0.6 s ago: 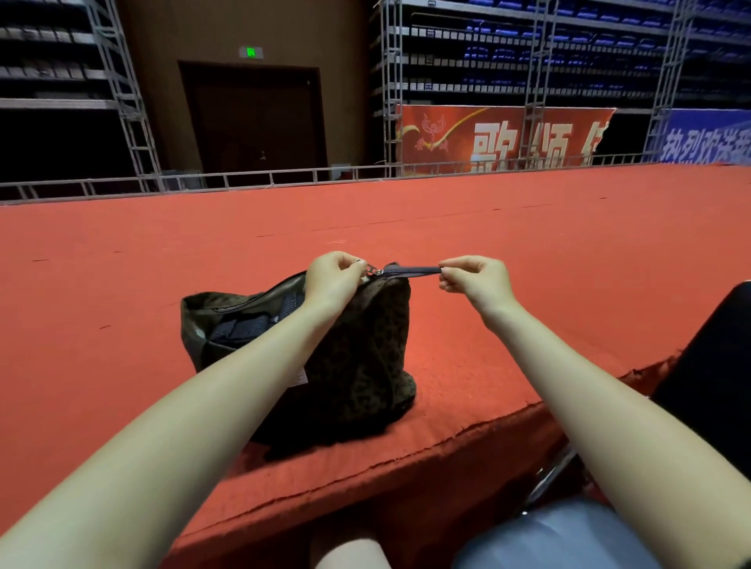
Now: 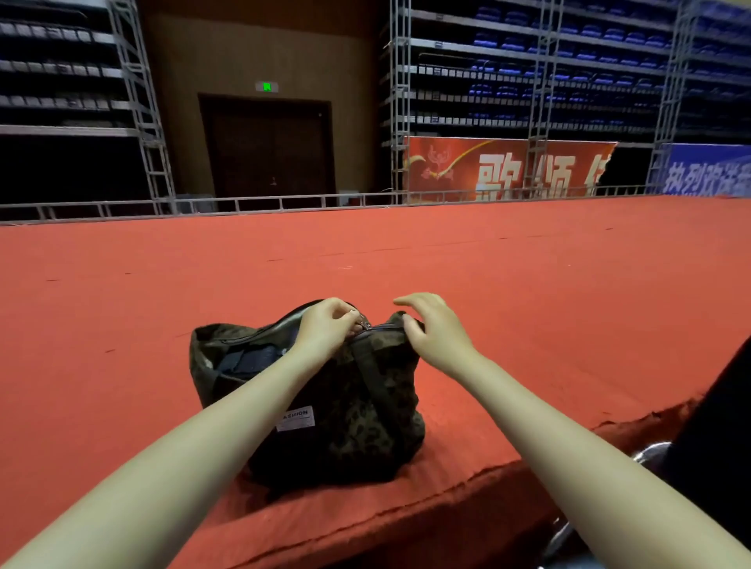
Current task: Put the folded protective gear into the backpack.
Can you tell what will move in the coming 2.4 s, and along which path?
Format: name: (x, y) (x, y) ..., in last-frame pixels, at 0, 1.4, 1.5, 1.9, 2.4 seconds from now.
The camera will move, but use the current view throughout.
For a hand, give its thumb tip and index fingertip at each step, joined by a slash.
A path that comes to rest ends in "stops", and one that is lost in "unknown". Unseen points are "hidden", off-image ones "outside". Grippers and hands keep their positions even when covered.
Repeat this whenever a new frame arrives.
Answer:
leopard-print bag: (319, 397) (322, 416) (320, 423) (411, 446) outside
left hand: (354, 312)/(358, 318) (300, 370)/(298, 336) (300, 371)/(300, 347) (395, 345)/(404, 326) outside/(664, 550)
right hand: (406, 318)/(395, 303) (322, 359)/(330, 336) (326, 369)/(329, 355) (438, 356)/(431, 339) outside

